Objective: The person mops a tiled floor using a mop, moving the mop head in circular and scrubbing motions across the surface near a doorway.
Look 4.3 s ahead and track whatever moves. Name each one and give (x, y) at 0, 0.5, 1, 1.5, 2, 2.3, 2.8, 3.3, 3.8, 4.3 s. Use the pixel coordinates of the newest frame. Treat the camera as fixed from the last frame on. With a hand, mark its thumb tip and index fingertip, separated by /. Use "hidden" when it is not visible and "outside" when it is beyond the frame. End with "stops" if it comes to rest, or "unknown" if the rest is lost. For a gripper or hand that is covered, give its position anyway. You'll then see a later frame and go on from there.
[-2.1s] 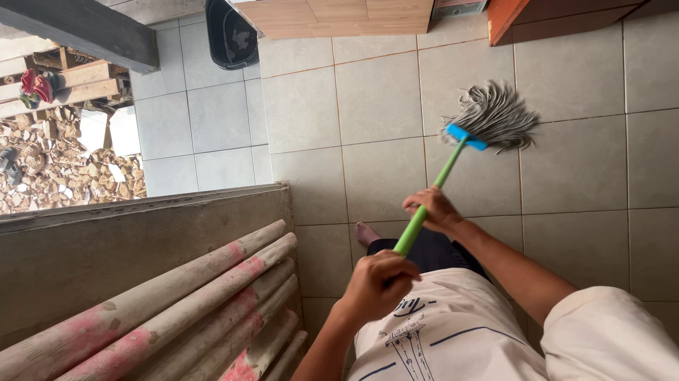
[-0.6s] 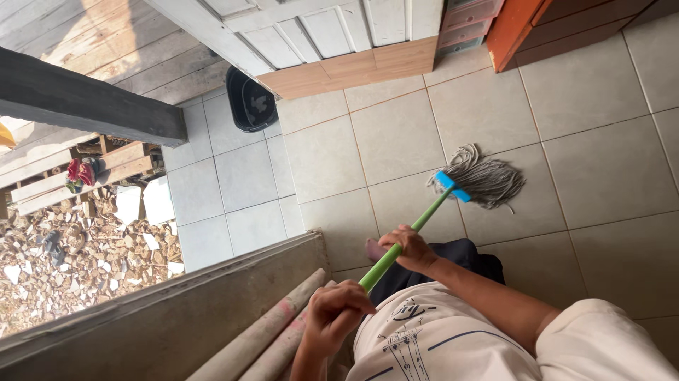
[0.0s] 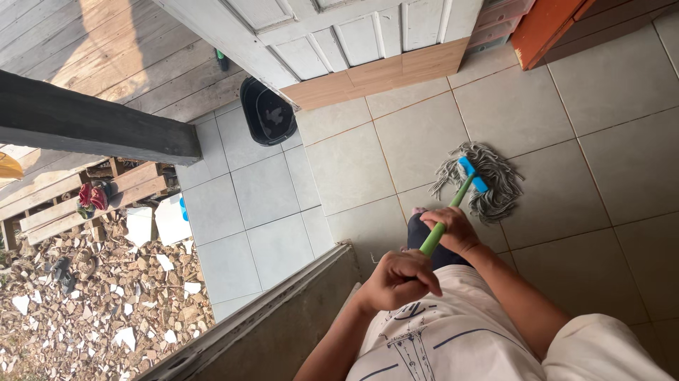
string mop with green handle and blue head: (460, 195) (528, 177) (432, 159) (547, 88) (472, 133) (501, 131) (599, 104) (616, 125) (657, 209) (577, 166)
left hand: (424, 289)/(434, 292) (445, 224)/(450, 229) (364, 263)/(374, 261) (463, 157)/(461, 161) (384, 184)/(393, 187) (407, 196)/(401, 195) (502, 160)/(485, 178) (456, 138)/(443, 175) (537, 213)/(503, 215) (456, 223)/(427, 230)
right hand: (428, 222)/(426, 218) (465, 204)/(463, 203) (387, 214)/(386, 216) (480, 138)/(477, 135) (403, 165)/(403, 160) (429, 164)/(430, 160) (505, 148)/(512, 132) (480, 145)/(482, 141) (536, 195)/(540, 189) (450, 166)/(456, 161)

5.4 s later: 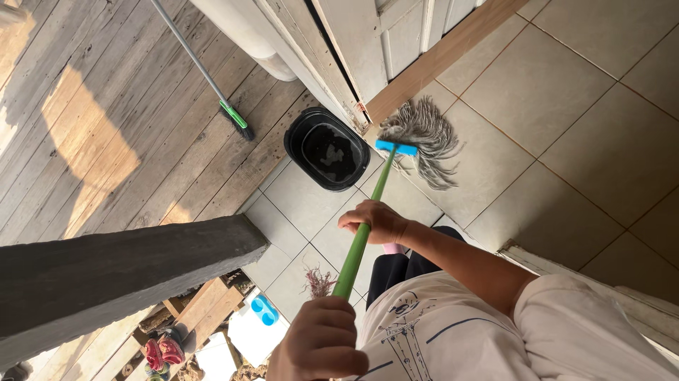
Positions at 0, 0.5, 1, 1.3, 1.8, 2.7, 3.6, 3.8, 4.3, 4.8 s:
string mop with green handle and blue head: (382, 182) (487, 213) (548, 182) (538, 250) (606, 202) (432, 183) (419, 178) (413, 159) (495, 229) (438, 190)
left hand: (377, 380)/(357, 364) outside/(396, 374) (494, 319)/(462, 316) outside (528, 290)/(507, 290) outside/(377, 369) (367, 330)/(349, 328) (401, 301)/(378, 307) (410, 310)/(391, 311) (362, 295)/(354, 304)
right hand: (347, 227)/(344, 227) (425, 240)/(423, 235) (471, 200)/(469, 196) (443, 256)/(445, 251) (521, 202)/(521, 197) (386, 218)/(382, 216) (373, 207)/(369, 204) (378, 192)/(375, 186) (439, 243)/(444, 232) (391, 211)/(390, 209)

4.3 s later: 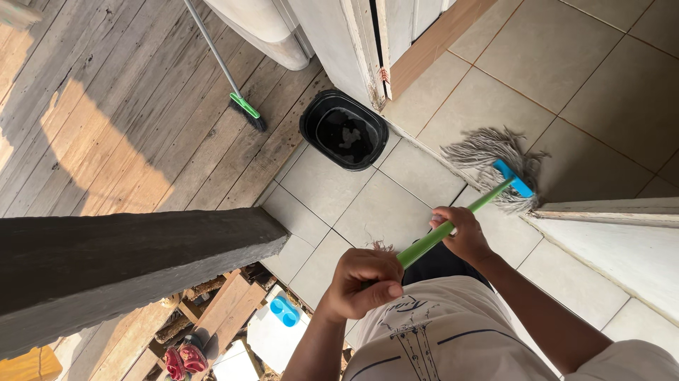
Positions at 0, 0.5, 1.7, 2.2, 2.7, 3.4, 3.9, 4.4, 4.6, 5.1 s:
string mop with green handle and blue head: (481, 202) (419, 172) (474, 194) (347, 207) (234, 171) (173, 131) (187, 143) (242, 157) (267, 163) (306, 177)
left hand: (401, 293)/(386, 296) (351, 284)/(347, 295) (334, 232)/(364, 251) (144, 360)/(169, 347) (116, 337)/(119, 341) (26, 256)/(57, 253) outside/(27, 267) (58, 313)/(91, 303) (104, 324)/(124, 316) (183, 341)/(198, 340)
right hand: (433, 225)/(436, 214) (381, 201)/(380, 200) (432, 207)/(435, 203) (321, 243)/(312, 241) (236, 221)/(229, 219) (199, 183)/(194, 183) (203, 202)/(196, 200) (235, 206)/(232, 204) (254, 208)/(250, 206) (287, 219)/(281, 214)

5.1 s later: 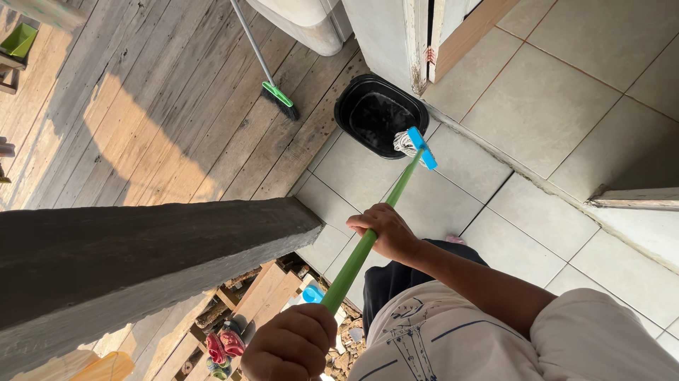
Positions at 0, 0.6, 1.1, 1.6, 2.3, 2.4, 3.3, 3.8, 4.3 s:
string mop with green handle and blue head: (397, 192) (416, 193) (566, 249) (619, 274) outside outside outside outside outside
left hand: (301, 378)/(303, 370) outside/(317, 374) (374, 322)/(384, 298) (530, 284)/(508, 287) (590, 289)/(564, 300) (639, 320)/(615, 330) (642, 327)/(618, 337) outside outside
right hand: (356, 228)/(352, 223) (353, 237)/(352, 230) (445, 248)/(450, 243) (521, 253)/(533, 239) (568, 282)/(572, 272) (604, 304)/(608, 296) (565, 271)/(567, 264) (598, 271)/(599, 265) outside

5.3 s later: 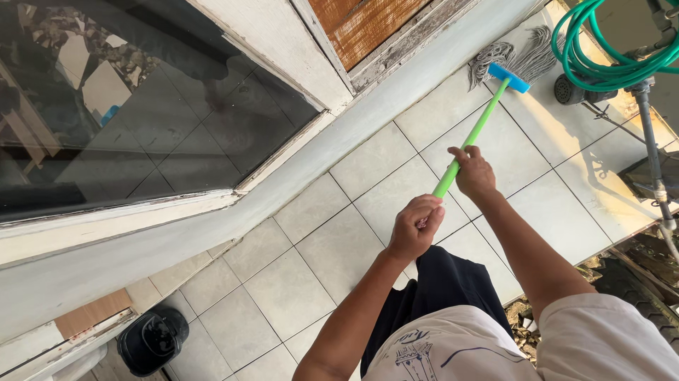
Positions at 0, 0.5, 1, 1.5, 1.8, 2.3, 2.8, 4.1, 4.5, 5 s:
string mop with green handle and blue head: (481, 123) (362, 216) (478, 183) (429, 211) (362, 252) (477, 202) (453, 237) (515, 254) (509, 306) (568, 308)
left hand: (442, 211)/(430, 226) (335, 366)/(322, 373) (441, 285)/(424, 289) (376, 334)/(368, 350) outside (465, 328)/(443, 329) (408, 363)/(404, 368) (474, 371)/(458, 372) outside outside
right hand: (453, 170)/(449, 151) (342, 266)/(345, 261) (438, 207)/(445, 207) (394, 258)/(393, 255) (353, 306)/(357, 301) (448, 233)/(452, 231) (423, 271)/(422, 268) (472, 263)/(475, 261) (455, 306)/(460, 303) (510, 301)/(513, 300)

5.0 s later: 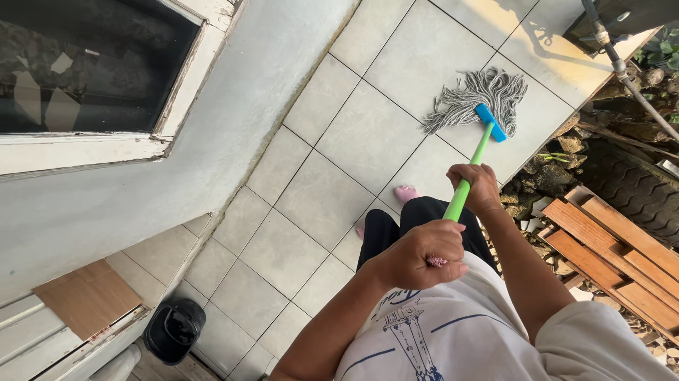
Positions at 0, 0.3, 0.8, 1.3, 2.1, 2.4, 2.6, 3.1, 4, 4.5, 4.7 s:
string mop with green handle and blue head: (481, 147) (514, 132) (464, 183) (458, 144) (365, 150) (422, 180) (419, 170) (342, 128) (398, 226) (292, 218) (308, 225)
left hand: (465, 268)/(434, 265) (488, 229)/(469, 232) (457, 282)/(424, 278) (413, 256)/(398, 265) (374, 275)/(370, 286) (407, 277)/(399, 285) (416, 270)/(401, 283) (409, 229)/(404, 246) (366, 331)/(356, 340) (323, 351)/(317, 365) (328, 371)/outside
right hand: (450, 175)/(453, 173) (475, 163)/(477, 160) (434, 205)/(434, 202) (425, 181)/(420, 180) (363, 192)/(360, 190) (406, 210)/(403, 208) (403, 204)/(399, 203) (359, 167)/(357, 169) (389, 236)/(386, 237) (319, 234)/(315, 238) (328, 241)/(324, 242)

